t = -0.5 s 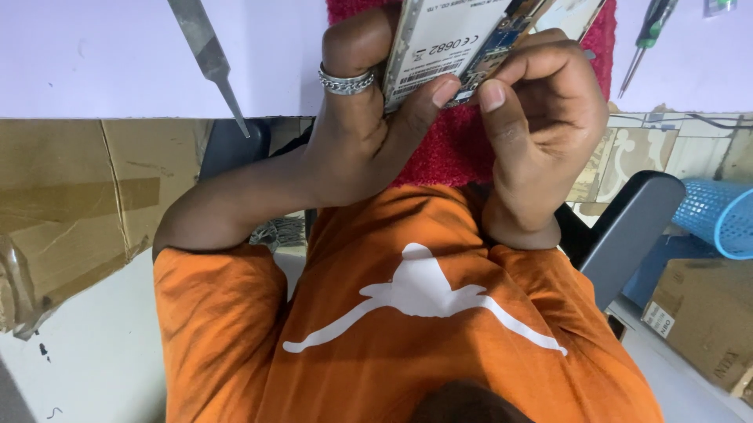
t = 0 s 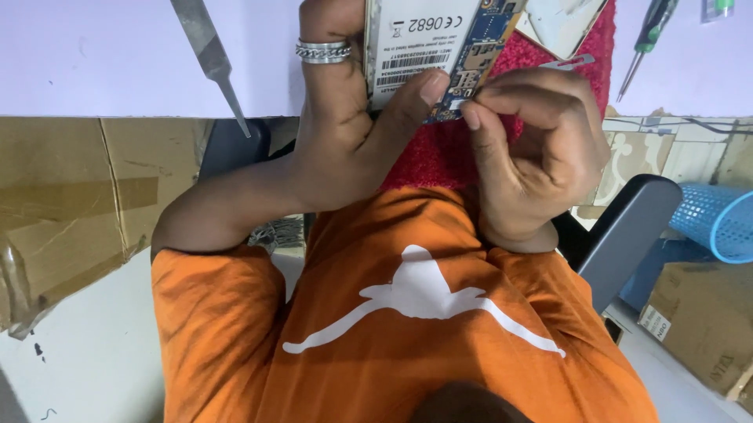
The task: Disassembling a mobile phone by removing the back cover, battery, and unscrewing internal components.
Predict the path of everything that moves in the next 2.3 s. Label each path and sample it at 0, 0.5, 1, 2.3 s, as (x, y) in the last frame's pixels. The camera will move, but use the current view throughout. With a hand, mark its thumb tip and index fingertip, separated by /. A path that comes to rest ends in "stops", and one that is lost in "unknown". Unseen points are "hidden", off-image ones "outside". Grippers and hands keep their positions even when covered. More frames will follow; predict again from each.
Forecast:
opened mobile phone with blue circuit board: (438, 45) (452, 51) (468, 61) (459, 115)
left hand: (433, 84)/(397, 11) (433, 86)/(407, 9) (441, 100)/(411, 21) (437, 105)/(460, 83)
right hand: (472, 94)/(492, 98) (488, 113)/(511, 120) (485, 120)/(509, 126) (435, 126)/(484, 38)

